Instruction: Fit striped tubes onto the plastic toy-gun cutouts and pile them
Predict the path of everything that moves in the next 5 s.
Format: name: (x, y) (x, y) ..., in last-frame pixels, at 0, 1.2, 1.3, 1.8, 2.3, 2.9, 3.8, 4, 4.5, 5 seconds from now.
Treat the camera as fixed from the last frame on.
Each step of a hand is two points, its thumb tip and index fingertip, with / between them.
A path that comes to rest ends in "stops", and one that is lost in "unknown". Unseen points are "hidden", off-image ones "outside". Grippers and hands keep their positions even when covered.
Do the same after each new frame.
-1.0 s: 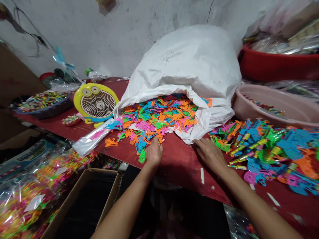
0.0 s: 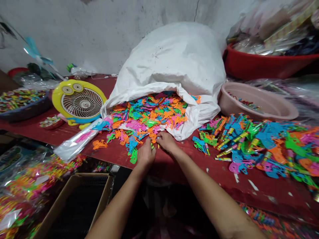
small bunch of striped tubes: (152, 147) (153, 151) (147, 148) (155, 147) (166, 148) (164, 150) (167, 151) (168, 152) (173, 154) (160, 147)
orange and blue toy-gun cutouts: (154, 137) (157, 143) (158, 143) (169, 143) (178, 146) (183, 148) (183, 146) (183, 146) (185, 146) hidden
left hand: (154, 147)/(152, 140) (160, 150)/(159, 147) (153, 148)/(152, 145) (156, 147)/(156, 147) (174, 147)/(171, 147) (171, 149)/(171, 149) (175, 152)/(173, 152) (176, 152)/(173, 152) (177, 153)/(178, 155) (166, 144)/(165, 150)
right hand: (158, 140)/(156, 139) (165, 144)/(162, 142) (165, 144)/(164, 140) (172, 149)/(175, 146) (176, 152)/(181, 144) (181, 153)/(182, 152) (179, 153)/(184, 150) (179, 153)/(183, 151) (185, 150)/(186, 153) (244, 114)/(256, 105)

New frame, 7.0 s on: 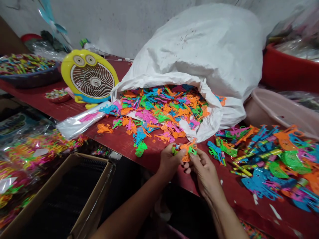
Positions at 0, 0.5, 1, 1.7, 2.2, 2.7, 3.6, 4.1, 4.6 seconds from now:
small bunch of striped tubes: (175, 149) (176, 150) (175, 150) (180, 154) (174, 151) (171, 150) (165, 149) (157, 146) (164, 148)
orange and green toy-gun cutouts: (188, 150) (199, 151) (197, 151) (196, 151) (296, 124) (279, 123) stops
orange and pink toy-gun cutouts: hidden hidden hidden hidden hidden hidden hidden (171, 131) (179, 141)
left hand: (186, 149)/(183, 150) (184, 150)/(183, 148) (183, 151)/(181, 148) (184, 153)/(185, 153) (179, 151)/(179, 143) unknown
right hand: (190, 154)/(191, 152) (193, 155)/(194, 154) (190, 154)/(190, 154) (192, 154)/(192, 160) (300, 121)/(307, 123) (179, 134)/(179, 129) (167, 155)/(167, 155) (177, 135)/(177, 131) (183, 145)/(184, 143)

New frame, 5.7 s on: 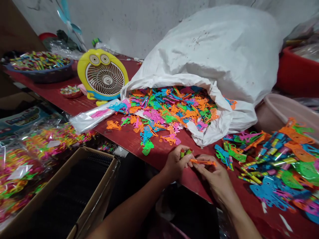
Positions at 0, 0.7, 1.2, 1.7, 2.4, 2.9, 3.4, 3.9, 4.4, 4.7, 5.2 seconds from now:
small bunch of striped tubes: (185, 153) (186, 154) (188, 156) (181, 154) (170, 152) (181, 152) (181, 150) (184, 153) (185, 156) (185, 155) (187, 156)
orange and pink toy-gun cutouts: (203, 162) (203, 156) (202, 155) (259, 139) (262, 131) stops
pink and orange toy-gun cutouts: (171, 139) (171, 139) (171, 139) (171, 139) (170, 140) (191, 153) (192, 152) (199, 153) (200, 154) (198, 153) (198, 152)
left hand: (192, 155)/(191, 152) (192, 156)/(191, 154) (192, 158)/(192, 154) (188, 152)/(189, 149) (175, 150)/(177, 150) (187, 150)/(184, 145) (188, 151)/(188, 154) (190, 155)/(192, 151) (189, 158)/(190, 161) (188, 158)/(189, 160) (188, 158)/(189, 165)
right hand: (195, 164)/(197, 160) (199, 160)/(202, 173) (199, 157)/(204, 170) (253, 139)/(250, 148) (173, 142)/(176, 142) (188, 156)/(192, 153) (193, 158)/(195, 149) (196, 159)/(193, 159) (197, 162)/(195, 164) (194, 162)/(194, 166) (194, 160)/(193, 162)

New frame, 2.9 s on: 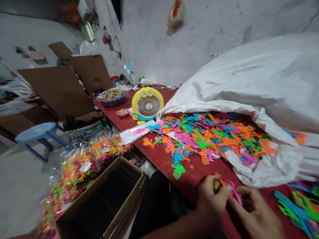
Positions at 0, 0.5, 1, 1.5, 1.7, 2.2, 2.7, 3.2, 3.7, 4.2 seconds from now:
small bunch of striped tubes: (217, 185) (218, 184) (222, 188) (223, 192) (223, 191) (227, 194) hidden hidden hidden hidden
pink and orange toy-gun cutouts: (231, 190) (234, 189) (243, 193) (246, 196) (243, 194) (242, 192) outside hidden hidden hidden
left hand: (226, 185)/(222, 178) (228, 187)/(228, 190) (231, 193)/(233, 189) (229, 197)/(231, 201) (228, 197)/(230, 200) (228, 196)/(230, 206) (241, 204)/(238, 198) (246, 208)/(242, 202) (294, 238)/(281, 209) outside
right hand: (229, 194)/(233, 191) (235, 198)/(238, 187) (240, 201)/(236, 200) (242, 204)/(240, 207) (238, 204)/(238, 209) (237, 201)/(236, 204) outside outside outside outside

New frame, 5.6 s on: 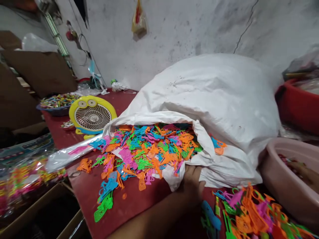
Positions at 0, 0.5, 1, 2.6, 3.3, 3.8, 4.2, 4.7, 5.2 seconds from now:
white woven sack: (204, 100) (196, 98) (184, 101) (185, 99) stops
handful of striped tubes: hidden hidden outside (174, 202) stops
left hand: (206, 185)/(204, 165) (198, 161)/(200, 149) (209, 206)/(212, 184) (173, 233)/(181, 223) (158, 214)/(161, 213) outside/(172, 232) outside/(177, 218) (163, 219)/(169, 211) unknown

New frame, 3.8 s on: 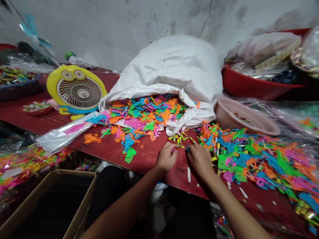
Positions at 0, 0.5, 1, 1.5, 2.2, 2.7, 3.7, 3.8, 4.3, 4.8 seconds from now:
left hand: (176, 152)/(181, 147) (182, 152)/(182, 141) (175, 143)/(176, 141) unknown
right hand: (190, 151)/(190, 153) (186, 150)/(184, 148) (185, 141)/(184, 141) (182, 135)/(183, 134) (173, 149)/(171, 146) (184, 147)/(182, 144) (175, 148)/(174, 149) (176, 144)/(174, 144) (179, 142)/(178, 143) (176, 141)/(176, 139)

